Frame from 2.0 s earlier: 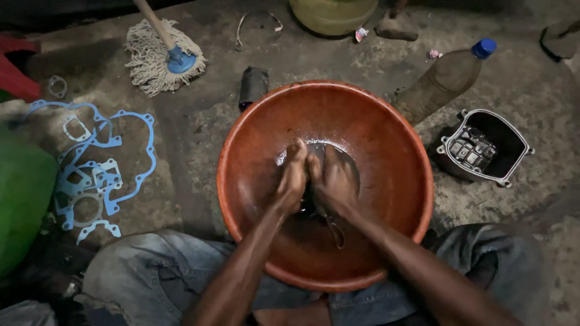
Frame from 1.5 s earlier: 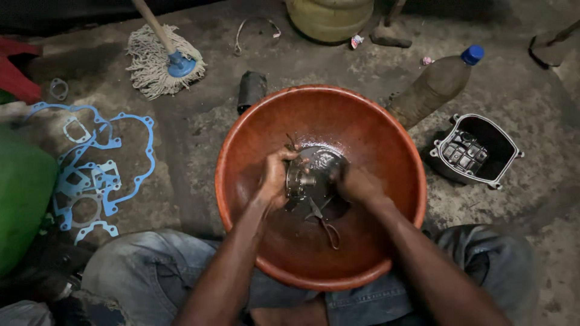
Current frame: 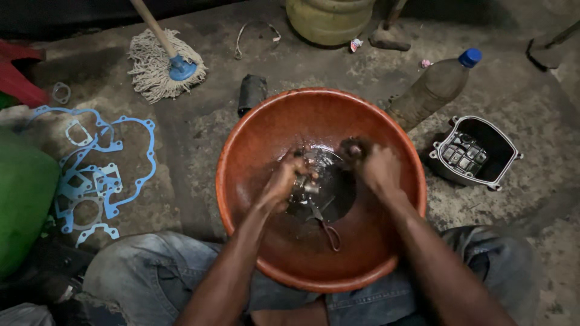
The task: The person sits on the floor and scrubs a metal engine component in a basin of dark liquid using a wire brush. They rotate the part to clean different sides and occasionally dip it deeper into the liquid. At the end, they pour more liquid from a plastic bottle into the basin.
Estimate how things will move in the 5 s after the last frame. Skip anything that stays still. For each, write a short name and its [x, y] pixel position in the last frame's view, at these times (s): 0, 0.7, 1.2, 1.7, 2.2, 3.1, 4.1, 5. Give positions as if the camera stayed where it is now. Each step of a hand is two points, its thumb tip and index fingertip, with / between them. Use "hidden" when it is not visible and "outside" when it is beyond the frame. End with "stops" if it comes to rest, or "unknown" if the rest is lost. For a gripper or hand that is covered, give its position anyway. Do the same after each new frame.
metal engine component: [302, 182] [290, 175] [288, 180] [293, 182] [291, 184] [292, 189] stops
red-handled scissors: [324, 224] [325, 229] [320, 164] [312, 162] [303, 160] [315, 166] [305, 174] [306, 173]
left hand: [303, 167]/[310, 149] [292, 143]/[297, 140] [294, 148]/[297, 135] [293, 146]/[306, 150] [288, 146]/[308, 143] [290, 151]/[309, 163] [297, 154]/[311, 158] [300, 158]/[312, 162]
right hand: [349, 154]/[354, 141] [325, 215]/[319, 201] [330, 169]/[324, 160] [318, 170]/[318, 166] [310, 176]/[308, 179] [311, 170]/[312, 162] [308, 183]/[309, 173] [310, 185]/[308, 178]

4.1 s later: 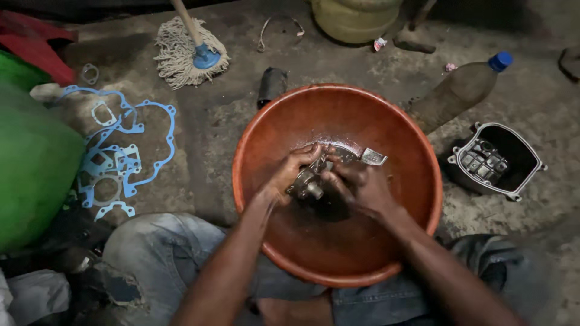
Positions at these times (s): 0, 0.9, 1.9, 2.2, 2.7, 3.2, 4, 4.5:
red-handled scissors: [333, 163] [332, 163] [333, 164] [328, 161] [336, 155] [327, 153] [334, 150] [332, 153]
left hand: [319, 146]/[333, 151] [321, 151]/[333, 155] [306, 137]/[334, 149] [302, 137]/[330, 147] [302, 136]/[334, 145] [300, 136]/[331, 140] [294, 137]/[326, 143] [293, 136]/[328, 146]
right hand: [328, 175]/[330, 166] [329, 178]/[327, 172] [321, 175]/[325, 169] [320, 169]/[324, 164] [339, 158]/[340, 154] [324, 164]/[325, 148] [334, 163]/[336, 161] [335, 162]/[333, 151]

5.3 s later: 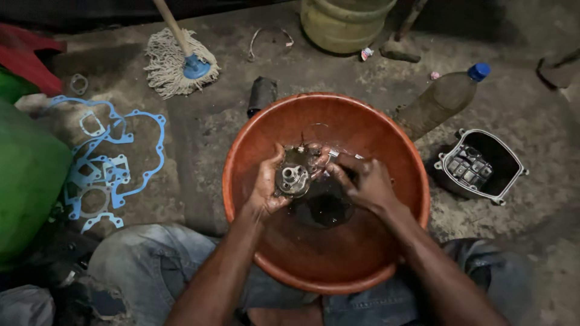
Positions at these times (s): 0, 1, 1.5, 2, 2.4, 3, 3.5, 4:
metal engine component: [295, 175] [298, 172] [295, 170] [298, 171] [307, 180] [307, 172] [308, 173] [307, 179]
small wire brush: hidden hidden [363, 160] [340, 183] [329, 167] [332, 157] [328, 151] [319, 172]
red-handled scissors: [334, 158] [337, 160] [335, 214] stops
left hand: [279, 141]/[312, 148] [281, 140]/[316, 143] [273, 133]/[304, 138] [279, 132]/[308, 142] [293, 143]/[323, 155] [284, 134]/[321, 140] [286, 137]/[320, 146] [299, 140]/[321, 157]
right hand: [332, 167]/[333, 160] [343, 160]/[355, 158] [358, 174]/[365, 152] [342, 185]/[342, 174] [332, 168]/[327, 155] [335, 155]/[347, 148] [329, 152]/[334, 142] [322, 174]/[310, 163]

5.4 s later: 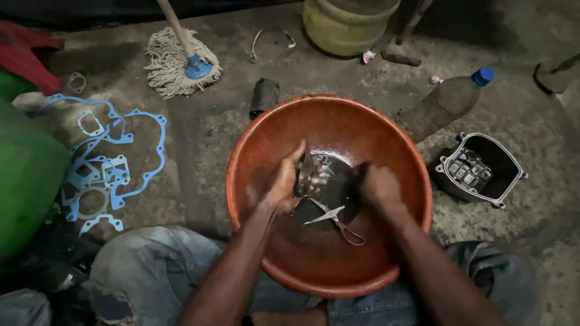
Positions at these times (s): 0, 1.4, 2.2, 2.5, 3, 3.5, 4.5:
metal engine component: [310, 177] [306, 179] [314, 174] [300, 169] [303, 178] [301, 174] [302, 166]
small wire brush: [359, 176] hidden [345, 154] [342, 180] hidden hidden [346, 169]
left hand: [302, 141]/[319, 160] [309, 156]/[316, 160] [313, 152]/[321, 156] [295, 145]/[311, 157] [297, 158]/[308, 164] [295, 149]/[306, 161] [290, 145]/[308, 145]
right hand: [357, 172]/[363, 170] [324, 163]/[338, 155] [346, 142]/[357, 139] [341, 173]/[350, 172] [317, 170]/[328, 148] [310, 175]/[324, 155] [343, 169]/[352, 164]

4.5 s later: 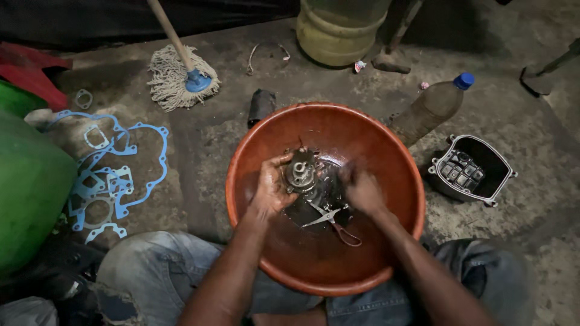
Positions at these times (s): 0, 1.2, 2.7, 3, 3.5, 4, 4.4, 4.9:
metal engine component: [301, 171] [305, 179] [301, 178] [303, 183] [306, 193] [305, 196] [307, 191] [300, 175]
small wire brush: [344, 175] [326, 171] [352, 180] [347, 166] [324, 170] [331, 167] [337, 165] [337, 193]
left hand: [289, 151]/[307, 151] [308, 162]/[313, 162] [305, 157]/[312, 159] [306, 166]/[308, 164] [309, 166]/[307, 183] [305, 165]/[306, 178] [303, 163]/[309, 169] [291, 153]/[306, 159]
right hand: [341, 174]/[350, 170] [326, 170]/[337, 155] [350, 178]/[359, 168] [343, 176]/[351, 157] [317, 171]/[331, 145] [319, 178]/[331, 158] [331, 163]/[345, 147] [340, 185]/[349, 177]

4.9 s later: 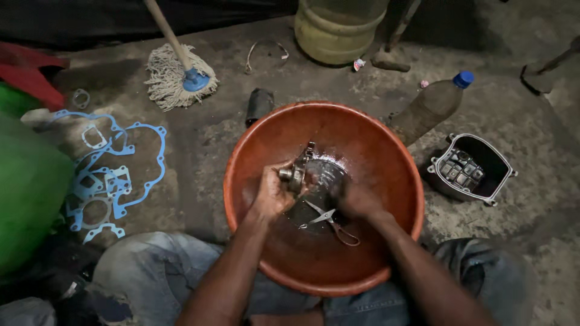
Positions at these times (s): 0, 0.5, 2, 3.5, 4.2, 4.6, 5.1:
small wire brush: [335, 192] hidden hidden [338, 172] [338, 172] [338, 172] hidden
red-handled scissors: [330, 220] [330, 220] [330, 220] [314, 186] hidden hidden [318, 176]
left hand: [288, 153]/[302, 159] [294, 157]/[305, 161] [283, 147]/[294, 149] [290, 156]/[296, 159] [291, 158]/[295, 160] [282, 155]/[294, 156] [287, 152]/[302, 155]
right hand: [338, 184]/[347, 176] [309, 190]/[313, 169] [356, 182]/[356, 160] [327, 196]/[317, 184] [320, 197]/[318, 180] [328, 196]/[317, 188] [318, 179]/[336, 184]

